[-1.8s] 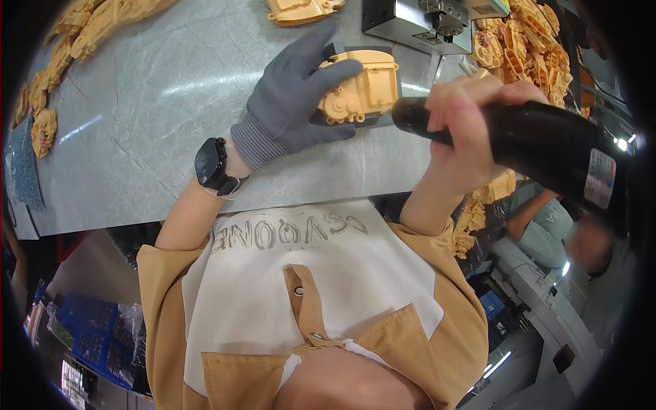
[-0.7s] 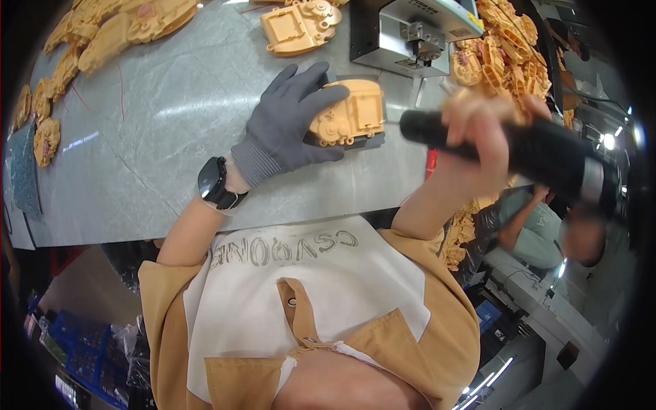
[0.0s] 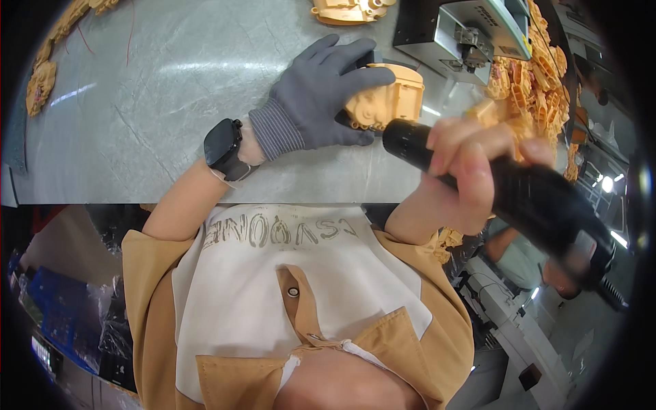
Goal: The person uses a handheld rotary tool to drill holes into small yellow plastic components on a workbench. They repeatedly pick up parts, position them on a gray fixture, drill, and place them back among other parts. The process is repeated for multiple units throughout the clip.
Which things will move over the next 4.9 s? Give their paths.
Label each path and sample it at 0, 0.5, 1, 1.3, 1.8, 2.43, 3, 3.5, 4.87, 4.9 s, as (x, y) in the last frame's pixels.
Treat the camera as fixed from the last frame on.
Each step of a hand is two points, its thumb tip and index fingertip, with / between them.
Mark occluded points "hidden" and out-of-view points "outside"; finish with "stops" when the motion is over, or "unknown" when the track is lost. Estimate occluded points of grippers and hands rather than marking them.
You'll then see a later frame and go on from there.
black electric screwdriver: (497, 184) (487, 162) (504, 182) (578, 133) (541, 167) (531, 103) (534, 103) (531, 106) (542, 113) (541, 111)
left hand: (361, 130)/(388, 72) (365, 129)/(392, 73) (363, 129)/(388, 71) (364, 133)/(388, 75) (365, 131)/(382, 60) (363, 129)/(382, 57) (365, 118)/(379, 58) (361, 96)/(368, 75) (367, 116)/(372, 53) (367, 117)/(372, 54)
right hand: (477, 164)/(546, 132) (466, 161)/(529, 111) (439, 140)/(504, 122) (565, 89)/(587, 99) (530, 134)/(560, 127) (510, 50)/(542, 50) (521, 65)/(549, 54) (532, 77)/(550, 53) (526, 63)/(561, 59) (520, 59)/(556, 56)

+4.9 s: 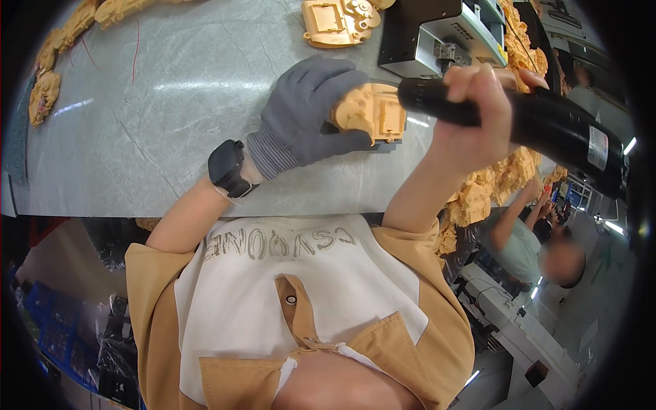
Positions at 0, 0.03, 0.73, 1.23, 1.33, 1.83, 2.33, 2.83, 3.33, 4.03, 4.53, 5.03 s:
black electric screwdriver: (512, 116) (511, 115) (490, 93) (504, 142) (509, 204) (501, 204) (492, 196) (487, 217) (474, 166) (484, 210) stops
yellow plastic housing: (370, 114) (370, 114) (370, 115) (368, 108) (376, 112) (146, 200) hidden hidden hidden hidden hidden hidden
yellow plastic housing: (44, 97) (44, 97) (44, 97) (44, 97) (44, 97) (44, 97) (44, 97) (238, 73) (386, 215) (292, 128) (386, 90) (387, 91)
left hand: (357, 132)/(360, 74) (357, 133)/(360, 75) (356, 142)/(361, 79) (363, 124)/(355, 66) (370, 114)/(364, 64) (149, 222)/(111, 212) unknown
right hand: (495, 74)/(529, 65) (489, 71)/(524, 63) (435, 58)/(484, 41) (493, 118)/(523, 106) (520, 182)/(548, 167) (509, 198)/(524, 178) (500, 185)/(516, 163) (493, 209)/(508, 193) (474, 142)/(487, 138) (499, 203)/(514, 191) (498, 210)/(508, 197) (493, 204)/(502, 192)

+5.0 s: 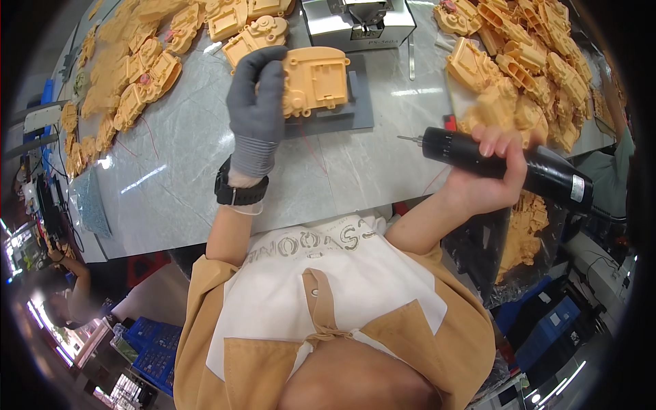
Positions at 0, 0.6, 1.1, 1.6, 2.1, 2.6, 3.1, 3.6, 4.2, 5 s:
black electric screwdriver: (508, 164) (506, 161) (503, 157) (502, 155) (499, 153) (502, 155) (332, 187) (295, 169) (290, 180) (310, 198)
yellow plastic housing: (302, 82) (320, 89) (319, 88) (320, 91) (317, 89) (312, 87) stops
left hand: (276, 65)/(280, 53) (314, 82)/(307, 60) (299, 108)/(274, 61) (246, 108)/(242, 67) (329, 119)/(323, 52) (355, 127)/(348, 54) (131, 56)/(176, 17) (125, 91)/(184, 30) (165, 51)/(187, 60) (216, 57)/(232, 42)
right hand: (520, 149)/(533, 126) (515, 146)/(532, 122) (510, 138)/(527, 117) (509, 135)/(524, 114) (500, 132)/(517, 110) (503, 134)/(520, 111) (260, 201)/(265, 151) (241, 190)/(242, 158) (237, 189)/(239, 168) (268, 213)/(262, 165)

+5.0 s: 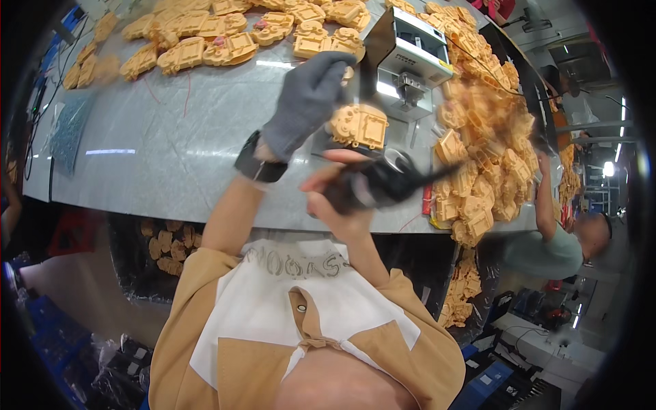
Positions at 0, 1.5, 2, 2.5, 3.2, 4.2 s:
black electric screwdriver: (364, 188) (451, 133) (439, 131) (466, 77) (412, 121) (388, 111)
left hand: (342, 69)/(349, 67) (348, 160)/(353, 114) stops
right hand: (316, 195)/(340, 152) (426, 115)/(459, 100) (407, 118)/(445, 105) (452, 62)/(468, 54) (390, 111)/(430, 84) (366, 121)/(390, 83)

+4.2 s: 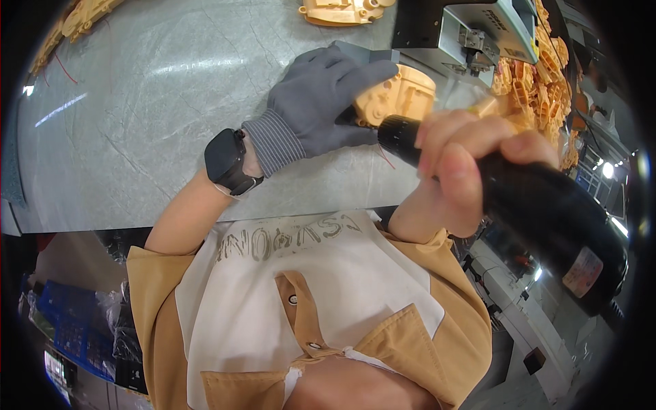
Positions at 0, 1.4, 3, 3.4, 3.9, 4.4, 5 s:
black electric screwdriver: (502, 193) (546, 115) (516, 177) (518, 214) (510, 220) (507, 217) (506, 207)
yellow plastic housing: (395, 97) (391, 99) (152, 232) hidden hidden hidden hidden
yellow plastic housing: (343, 8) (343, 8) (343, 8) (343, 8) (283, 32) (402, 107) (374, 95)
gray fixture plate: (377, 94) (377, 94) (377, 94) (377, 94) (377, 94) (377, 94) (355, 92)
left hand: (367, 128)/(391, 64) (365, 128)/(384, 61) (145, 232)/(131, 232) outside (295, 66)/outside (377, 123)/(439, 102) (361, 128)/(398, 65)
right hand: (450, 165)/(528, 135) (516, 66)/(560, 46) (525, 180)/(544, 148) (525, 208)/(545, 180) (517, 215)/(534, 192) (514, 207)/(526, 184) (508, 195)/(524, 174)

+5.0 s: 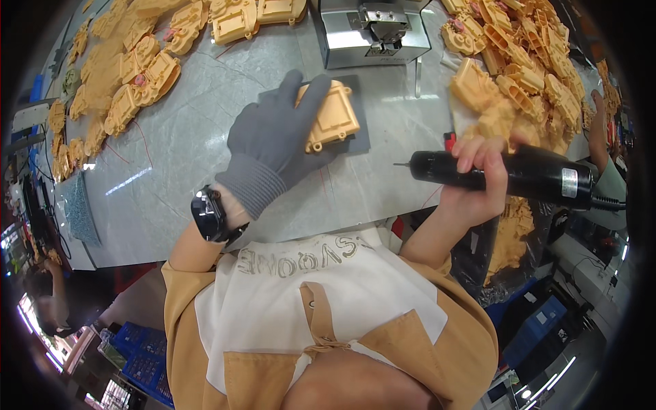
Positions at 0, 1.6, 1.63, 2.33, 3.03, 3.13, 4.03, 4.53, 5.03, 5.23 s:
black electric screwdriver: (504, 173) (472, 124) (458, 132) (400, 116) outside outside (310, 153) (314, 130) (297, 153) (462, 94)
left hand: (325, 149)/(327, 82) (313, 151)/(291, 88) (312, 151)/(291, 89) (314, 149)/(293, 91) (313, 154)/(295, 95) (312, 154)/(296, 97) (314, 154)/(297, 92) (318, 150)/(296, 87) (321, 148)/(299, 90) (319, 149)/(293, 90)
right hand: (495, 156)/(516, 122) (427, 67)/(470, 24) (422, 85)/(472, 35) (346, 101)/(372, 47) outside outside (294, 141)/(290, 76) (288, 119)/(277, 56) (264, 136)/(279, 69) (406, 45)/outside

